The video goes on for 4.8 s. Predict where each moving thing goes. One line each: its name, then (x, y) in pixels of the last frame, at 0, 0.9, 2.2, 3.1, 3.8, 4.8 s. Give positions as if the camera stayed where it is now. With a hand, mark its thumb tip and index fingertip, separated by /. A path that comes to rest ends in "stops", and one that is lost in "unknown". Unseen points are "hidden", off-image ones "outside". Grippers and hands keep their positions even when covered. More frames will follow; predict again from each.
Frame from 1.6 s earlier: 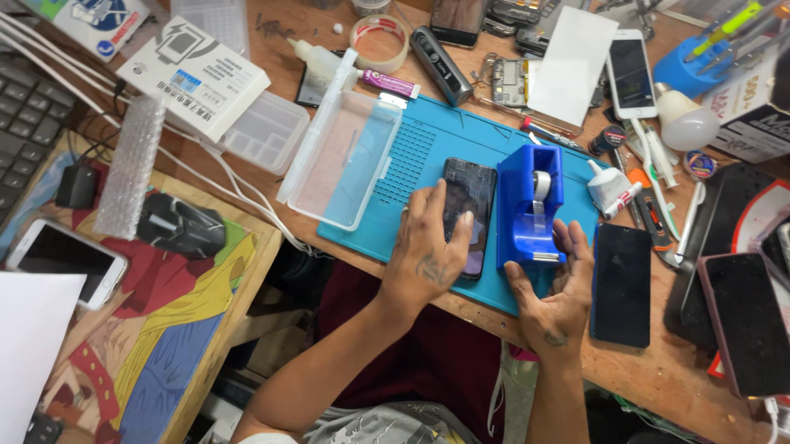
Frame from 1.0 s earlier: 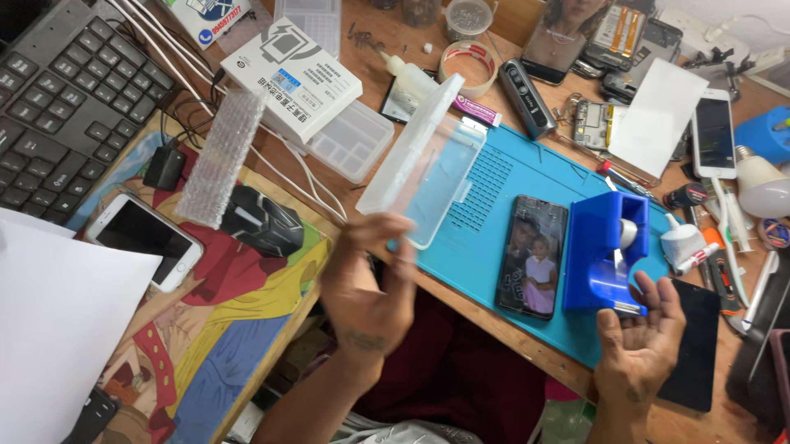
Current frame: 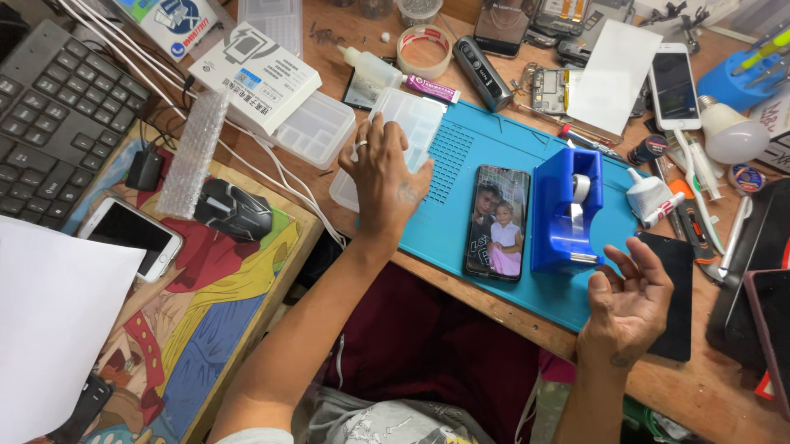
clear plastic hinged case: (393, 148) (389, 151) outside outside stops
clear plastic compartment box: (311, 128) (311, 128) (311, 128) (311, 128) (311, 128) (282, 110)
white cardboard battery box: (255, 76) (255, 76) (255, 76) (227, 66) hidden hidden
left hand: (431, 163)/(403, 144) (426, 166)/(387, 129) outside (208, 32)/(185, 38) outside (267, 138)/(240, 61)
right hand: (595, 277)/(637, 252) (588, 280)/(630, 255) (586, 269)/(607, 247) (585, 273)/(604, 256) (581, 268)/(595, 252) (582, 274)/(618, 254)

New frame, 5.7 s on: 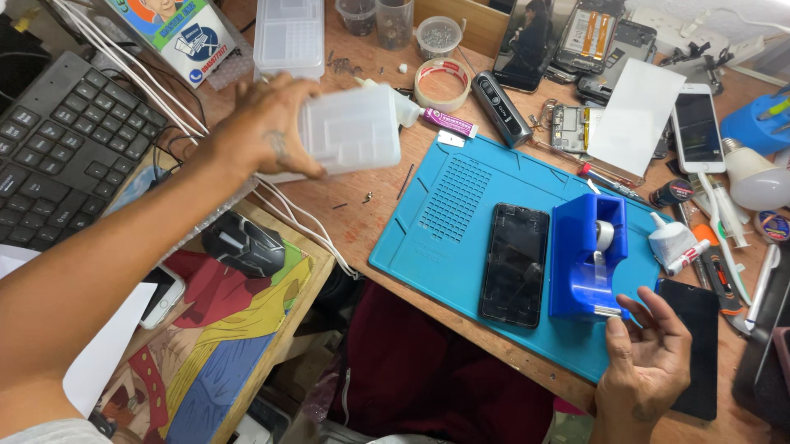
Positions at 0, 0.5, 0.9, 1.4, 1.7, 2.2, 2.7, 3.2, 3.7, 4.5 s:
clear plastic compartment box: (339, 131) (319, 88) (306, 60) (292, 31) (289, 28) (275, 34) stops

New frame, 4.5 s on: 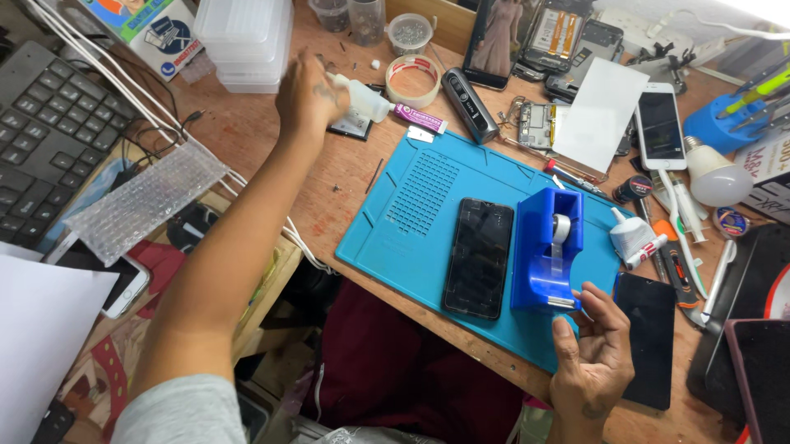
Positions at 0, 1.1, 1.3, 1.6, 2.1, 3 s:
flat black phone battery: (352, 122) (324, 127) (349, 224) (335, 391) (251, 429) hidden
left hand: (339, 85)/(317, 66) (309, 134)/(306, 139) (325, 234)/(327, 230) (323, 388)/(322, 378) (269, 441)/(232, 425) (331, 376)/(326, 367)
right hand: (559, 319)/(588, 295) (562, 329)/(590, 304) (560, 332)/(587, 307) (568, 339)/(596, 318) (554, 335)/(580, 317) (573, 336)/(613, 308)

